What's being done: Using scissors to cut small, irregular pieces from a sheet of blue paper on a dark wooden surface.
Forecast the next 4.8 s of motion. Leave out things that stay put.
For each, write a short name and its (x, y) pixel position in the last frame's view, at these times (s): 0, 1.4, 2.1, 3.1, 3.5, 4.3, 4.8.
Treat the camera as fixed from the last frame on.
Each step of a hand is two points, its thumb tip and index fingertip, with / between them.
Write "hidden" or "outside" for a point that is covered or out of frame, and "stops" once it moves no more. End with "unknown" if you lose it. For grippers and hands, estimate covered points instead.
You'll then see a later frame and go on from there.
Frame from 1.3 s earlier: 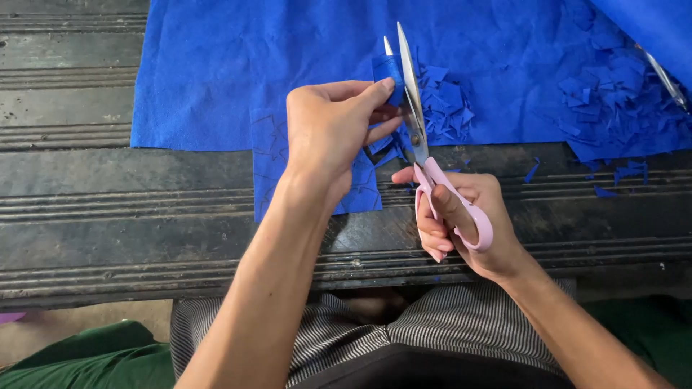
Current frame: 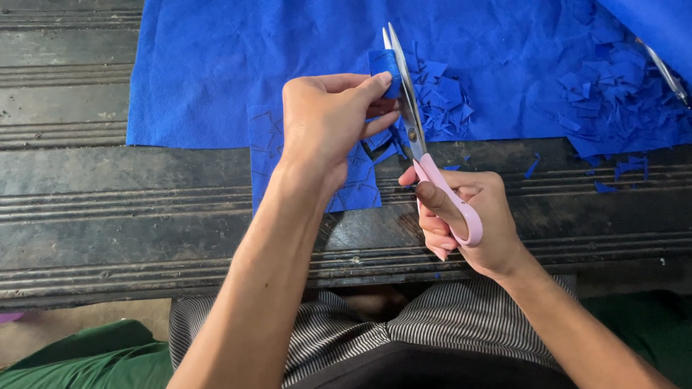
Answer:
pink-handled scissors: (416, 144) (400, 137) (399, 141) (403, 138) (403, 138) (402, 136) (398, 141)
small blue paper piece: (384, 70) (366, 60) (367, 62) (377, 61) (377, 60) (376, 58) (364, 46)
left hand: (391, 76)/(395, 88) (363, 63)/(360, 59) (362, 61)/(360, 64) (376, 62)/(373, 65) (378, 64)/(375, 67) (385, 66)/(370, 59) (360, 41)/(362, 35)
right hand: (418, 185)/(401, 188) (402, 182)/(376, 174) (411, 182)/(372, 178) (417, 179)/(378, 178) (409, 176)/(380, 180) (405, 176)/(382, 174) (409, 184)/(372, 180)

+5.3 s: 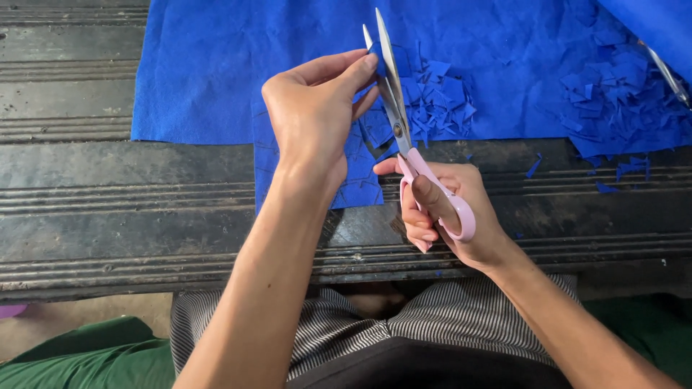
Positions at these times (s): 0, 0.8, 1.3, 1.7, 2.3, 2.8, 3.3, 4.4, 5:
pink-handled scissors: (401, 137) (401, 136) (402, 127) (432, 29) (428, 29) (461, 23) (431, 38) (397, 125) (400, 123)
small blue paper piece: (376, 58) (375, 57) (362, 40) (372, 55) (368, 61) (351, 61) (361, 79) (353, 55) (355, 51)
left hand: (376, 57)/(374, 56) (376, 58)/(374, 57) (348, 56)/(346, 58) (364, 74)/(360, 63) (365, 70)/(369, 78) (344, 64)/(350, 77) (369, 84)/(372, 86) (371, 57)/(362, 83) (373, 55)/(357, 82)
right hand: (415, 178)/(375, 176) (404, 178)/(388, 182) (399, 165)/(372, 165) (376, 78)/(401, 39) (376, 83)/(394, 44) (397, 82)/(414, 45) (383, 101)/(407, 66) (409, 165)/(371, 160) (414, 159)/(376, 160)

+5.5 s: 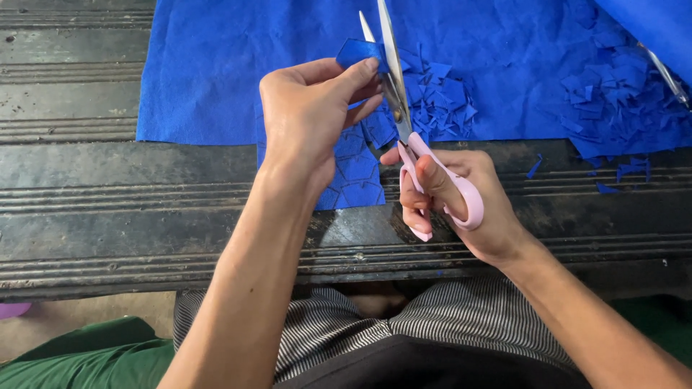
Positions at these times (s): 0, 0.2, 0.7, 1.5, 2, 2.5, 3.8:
pink-handled scissors: (403, 125) (405, 126) (408, 128) (410, 128) (409, 129) (408, 130) (432, 118)
small blue paper piece: (360, 55) (363, 56) (366, 56) (372, 58) (369, 57) (369, 56) (377, 85)
left hand: (378, 62)/(370, 83) (379, 62)/(368, 90) (383, 64)/(377, 85) (387, 63)/(379, 87) (387, 63)/(376, 89) (385, 63)/(383, 82) (371, 140)/(354, 88)
right hand: (422, 160)/(387, 169) (423, 161)/(390, 170) (433, 165)/(390, 174) (428, 163)/(398, 174) (422, 166)/(397, 175) (418, 167)/(397, 177) (403, 172)/(408, 145)

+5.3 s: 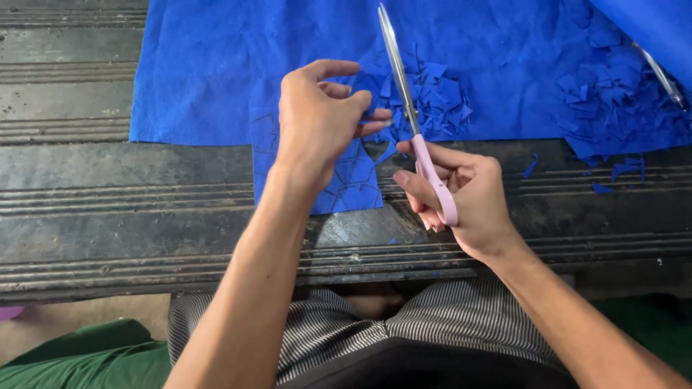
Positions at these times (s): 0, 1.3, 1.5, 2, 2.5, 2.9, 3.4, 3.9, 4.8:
small blue paper piece: (369, 108) (356, 53) (360, 56) (369, 51) (372, 50) (370, 54) (363, 53) (362, 45) (373, 33)
left hand: (363, 99)/(363, 70) (371, 56)/(362, 66) (378, 65)/(365, 72) (386, 61)/(382, 65) (391, 60)/(379, 67) (388, 64)/(376, 69) (381, 61)/(373, 65) (374, 58)/(375, 69) (385, 50)/(369, 56)
right hand: (396, 178)/(394, 151) (410, 172)/(378, 163) (409, 169)/(379, 160) (412, 163)/(384, 155) (416, 164)/(392, 164) (408, 167)/(391, 169) (400, 167)/(391, 167) (391, 164)/(408, 182) (397, 164)/(377, 176)

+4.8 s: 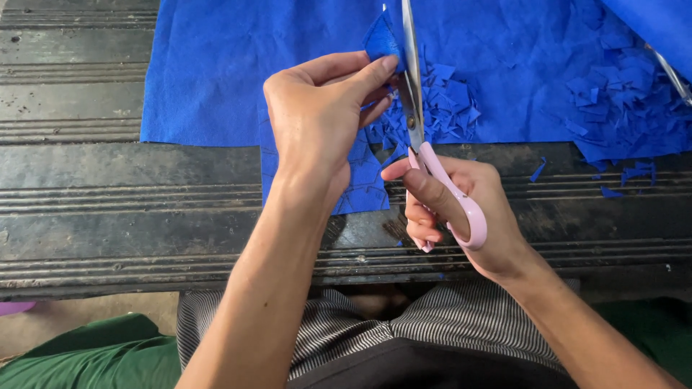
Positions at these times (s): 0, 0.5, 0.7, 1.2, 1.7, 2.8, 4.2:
small blue paper piece: (383, 42) (384, 43) (381, 42) (383, 41) (382, 42) (392, 63) (389, 65)
left hand: (394, 57)/(378, 61) (397, 61)/(377, 63) (395, 57)/(379, 61) (398, 56)/(379, 58) (396, 55)/(380, 59) (393, 65)/(400, 80) (391, 69)/(397, 84)
right hand: (404, 171)/(384, 182) (418, 168)/(392, 188) (416, 170)/(397, 190) (418, 167)/(401, 193) (412, 167)/(402, 194) (415, 172)/(393, 187) (408, 170)/(406, 199)

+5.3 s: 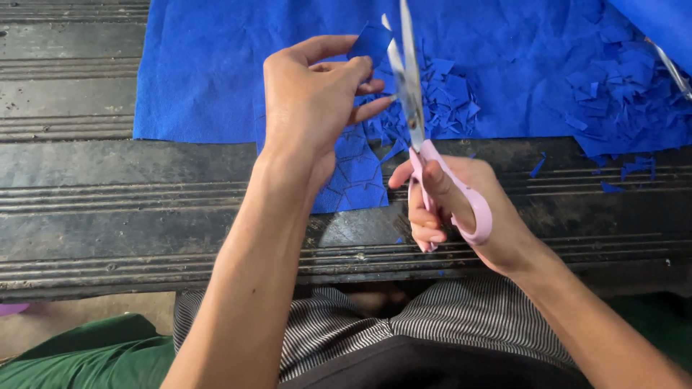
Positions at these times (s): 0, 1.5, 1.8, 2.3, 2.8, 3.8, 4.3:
small blue paper piece: (370, 45) (384, 50) (385, 51) (386, 49) (386, 45) (387, 51) (387, 53)
left hand: (370, 65)/(363, 40) (391, 55)/(378, 56) (393, 58)/(380, 57) (395, 54)/(382, 53) (385, 51)/(374, 47) (384, 51)/(382, 48) (386, 54)/(381, 48)

